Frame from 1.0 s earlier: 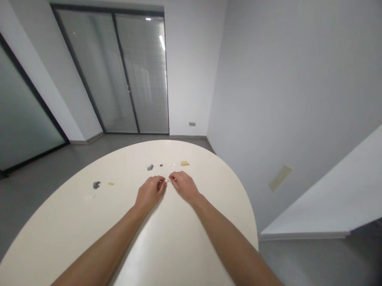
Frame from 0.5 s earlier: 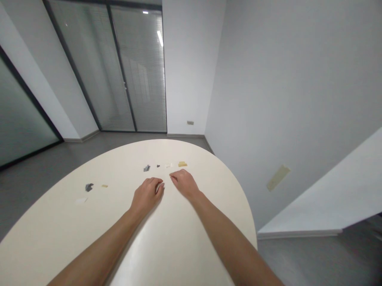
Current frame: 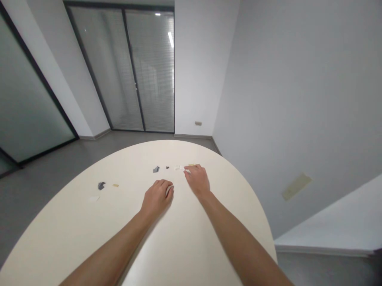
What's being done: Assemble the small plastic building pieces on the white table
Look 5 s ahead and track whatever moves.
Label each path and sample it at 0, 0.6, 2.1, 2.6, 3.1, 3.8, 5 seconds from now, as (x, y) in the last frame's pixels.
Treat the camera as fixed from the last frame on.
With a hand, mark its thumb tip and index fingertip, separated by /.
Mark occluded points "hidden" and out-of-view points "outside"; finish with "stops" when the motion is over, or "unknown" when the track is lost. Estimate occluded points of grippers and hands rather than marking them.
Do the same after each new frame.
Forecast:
dark gray building piece: (100, 187) (100, 187) (100, 187) (108, 190) (116, 193) (170, 187) (172, 185)
left hand: (171, 188)/(172, 187) (171, 187)/(173, 187) (153, 186)/(153, 180) (130, 183)/(117, 181) (142, 189)/(132, 180) (167, 195)/(176, 182) (168, 189)/(169, 178)
right hand: (186, 171)/(184, 169) (183, 169)/(182, 168) (177, 188)/(177, 180) (179, 189)/(178, 181) (178, 189)/(178, 181) (176, 188)/(174, 182) (174, 186)/(174, 184)

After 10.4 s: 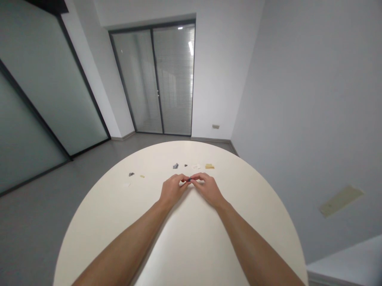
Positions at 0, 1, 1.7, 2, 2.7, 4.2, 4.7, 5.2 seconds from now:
dark gray building piece: (189, 180) (189, 178) (189, 180) (189, 180) (191, 179) (190, 179) (186, 174) (186, 166)
left hand: (188, 182)/(188, 181) (186, 182)/(190, 178) (187, 182)/(188, 178) (188, 182)/(189, 179) (188, 182)/(190, 180) (188, 181)/(190, 179) (184, 176)/(185, 175) (184, 165)/(186, 166)

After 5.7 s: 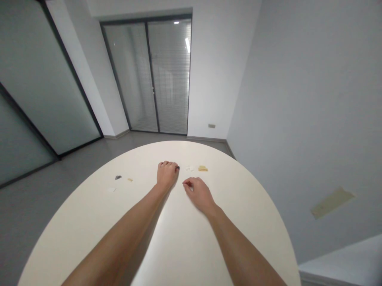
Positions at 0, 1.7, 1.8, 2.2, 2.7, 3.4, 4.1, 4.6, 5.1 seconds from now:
flat white building piece: (110, 190) hidden hidden hidden (178, 185) stops
left hand: (176, 168)/(177, 168) (179, 195)/(171, 179) (186, 199)/(183, 182) (182, 189)/(186, 175) (175, 189)/(178, 177) (178, 187)/(180, 177) (178, 183)/(180, 181) stops

